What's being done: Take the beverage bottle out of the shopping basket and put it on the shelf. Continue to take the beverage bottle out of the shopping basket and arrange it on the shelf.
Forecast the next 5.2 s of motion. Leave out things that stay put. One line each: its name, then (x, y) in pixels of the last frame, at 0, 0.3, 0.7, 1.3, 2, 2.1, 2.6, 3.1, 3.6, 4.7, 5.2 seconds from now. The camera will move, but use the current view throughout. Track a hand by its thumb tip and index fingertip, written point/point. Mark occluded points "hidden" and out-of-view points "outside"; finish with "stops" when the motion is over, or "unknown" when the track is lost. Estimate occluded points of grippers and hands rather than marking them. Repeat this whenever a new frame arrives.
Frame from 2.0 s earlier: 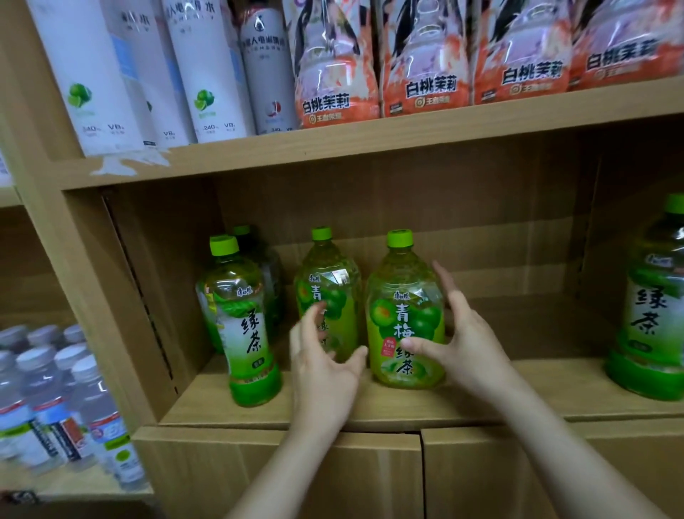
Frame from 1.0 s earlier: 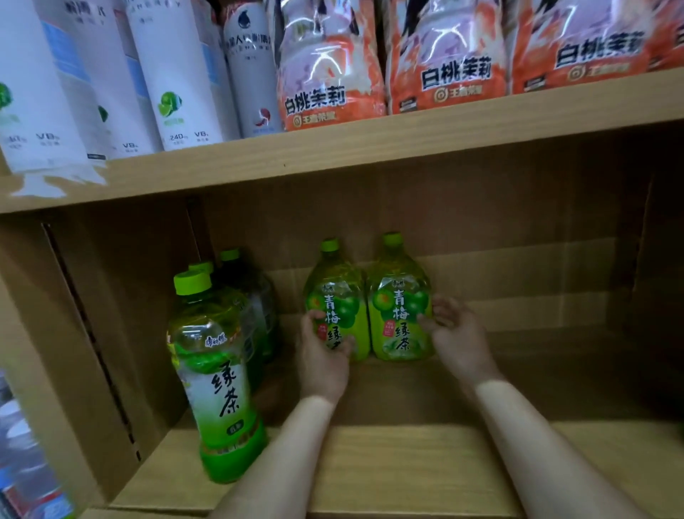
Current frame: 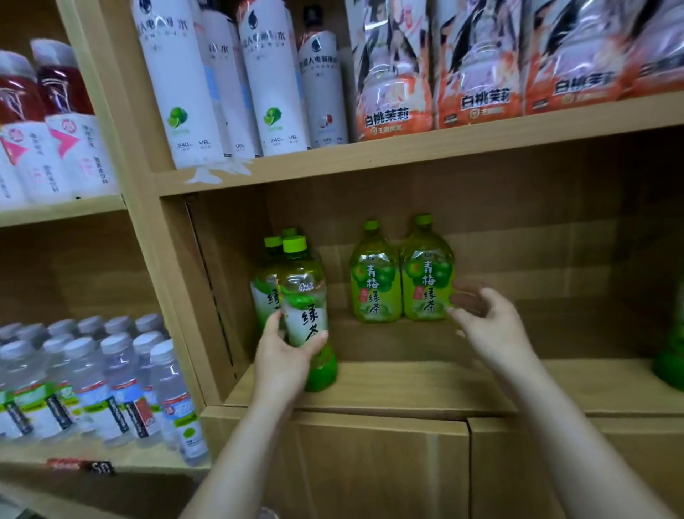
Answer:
slim green tea bottle: (306, 316) (384, 324) (534, 317) (563, 277) (559, 257) (558, 254) (555, 254) (567, 248) (566, 240) stops
slim green tea bottle: (673, 348) (673, 348) outside (665, 268) (627, 247) (625, 248) (610, 247) stops
left hand: (329, 332)/(294, 305) (410, 353)/(378, 312) (571, 356)/(543, 323) (604, 302)/(560, 279) (579, 285)/(554, 270) (578, 282)/(555, 269) (576, 278)/(551, 266) (594, 275)/(583, 256) outside unknown
right hand: (447, 312)/(447, 288) (596, 305)/(613, 271) outside (637, 299)/(657, 269) (632, 287)/(642, 250) (626, 294)/(642, 251) (604, 303)/(625, 255) (657, 310)/(662, 264) outside unknown

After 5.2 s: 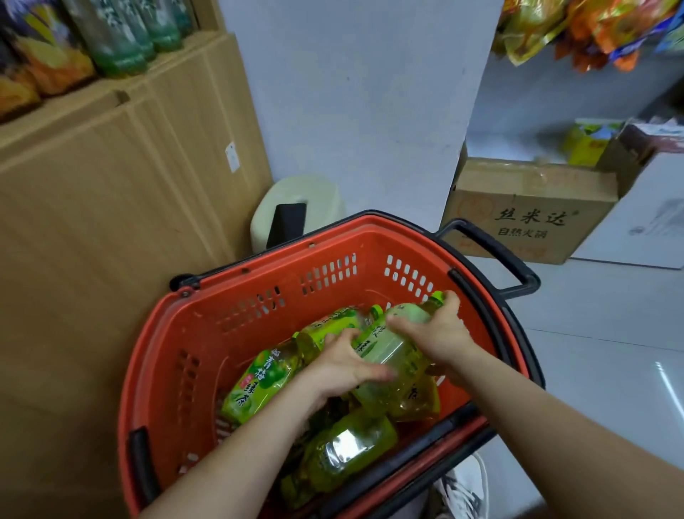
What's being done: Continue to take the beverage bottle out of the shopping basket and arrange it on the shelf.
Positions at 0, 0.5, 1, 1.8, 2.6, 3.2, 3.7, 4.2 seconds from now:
pale-label green grape tea bottle: (393, 351) (412, 353) (401, 365) (265, 341) hidden hidden hidden hidden
large green plum tea bottle: (329, 332) (342, 330) (351, 335) (85, 388) hidden hidden hidden hidden
left hand: (401, 371)/(362, 326) (344, 340)/(321, 323) (368, 351)/(322, 323) outside/(5, 338) unknown
right hand: (378, 317)/(433, 289) (399, 356)/(423, 263) (392, 372)/(413, 315) (213, 330)/(279, 227) unknown

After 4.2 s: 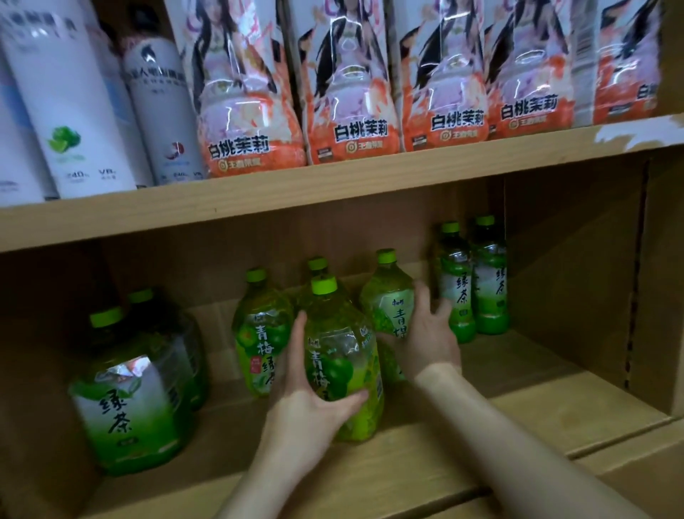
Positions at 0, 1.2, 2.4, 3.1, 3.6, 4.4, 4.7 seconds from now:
pale-label green grape tea bottle: (390, 316) (384, 299) stops
large green plum tea bottle: (340, 364) (277, 350) hidden hidden hidden hidden (271, 352)
left hand: (373, 398)/(307, 308) (292, 382)/(236, 324) outside outside outside outside outside
right hand: (377, 334)/(415, 282) (307, 401)/(305, 337) unknown

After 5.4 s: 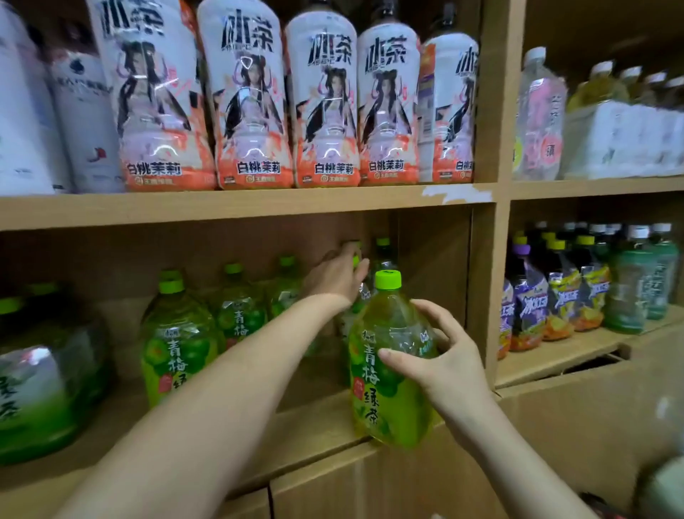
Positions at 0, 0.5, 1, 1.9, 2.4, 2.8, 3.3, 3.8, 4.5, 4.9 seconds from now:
large green plum tea bottle: (391, 364) (357, 365) (275, 357) (239, 338) stops
slim green tea bottle: (356, 305) (354, 321) (354, 321) (354, 321) (354, 321) (358, 319) (399, 294) stops
left hand: (365, 256)/(354, 253) (335, 277)/(327, 260) (213, 355)/(145, 300) (200, 366)/(134, 320) (232, 402)/(243, 374) (376, 347)/(348, 317) (410, 318)/(385, 309) (443, 316)/(448, 302) outside outside
right hand: (376, 365)/(402, 307) (351, 351)/(382, 297) (235, 375)/(304, 309) (227, 361)/(260, 305) (346, 344)/(379, 312) (373, 365)/(392, 341) (436, 360)/(436, 330) (528, 385)/(522, 371) outside outside

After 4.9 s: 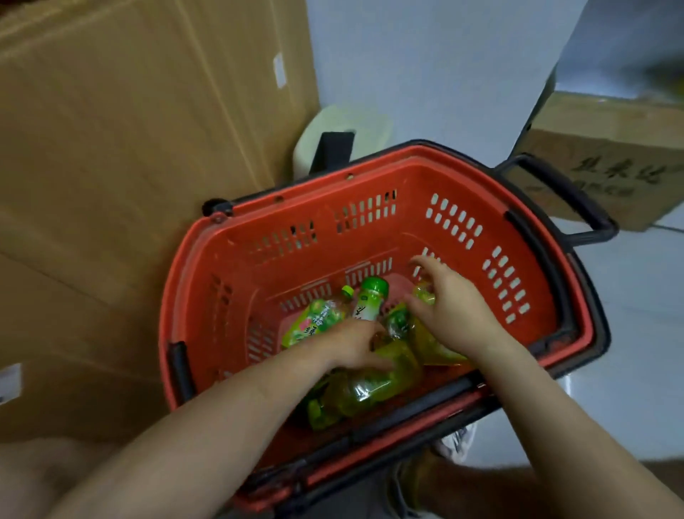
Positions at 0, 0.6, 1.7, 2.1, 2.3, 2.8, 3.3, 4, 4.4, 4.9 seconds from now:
large green plum tea bottle: (369, 383) (379, 335) (394, 248) hidden hidden hidden hidden hidden hidden hidden
slim green tea bottle: (309, 379) (309, 379) (262, 304) hidden hidden hidden hidden hidden hidden hidden
left hand: (395, 366)/(383, 335) (398, 353)/(404, 302) (292, 301)/(252, 228) unknown
right hand: (402, 297)/(410, 257) (403, 367)/(381, 268) (370, 256)/(408, 205) unknown

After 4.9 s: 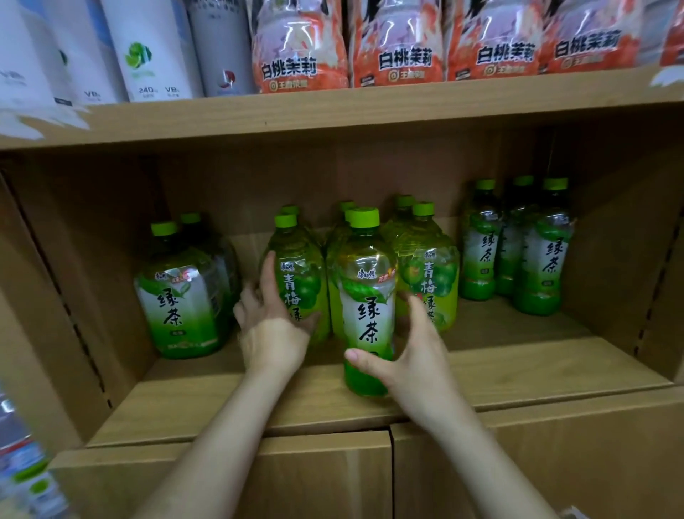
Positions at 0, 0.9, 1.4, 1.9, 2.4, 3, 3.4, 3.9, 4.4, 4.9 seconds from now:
slim green tea bottle: (367, 305) (511, 266) (504, 248) (505, 249) (507, 256) (507, 256) hidden hidden hidden hidden
left hand: (317, 312)/(268, 253) (526, 287)/(483, 259) (515, 280)/(477, 245) (510, 290)/(499, 260) (635, 361)/outside outside unknown
right hand: (340, 356)/(398, 293) (552, 342)/(561, 297) (534, 318)/(550, 266) (543, 319)/(548, 270) outside unknown

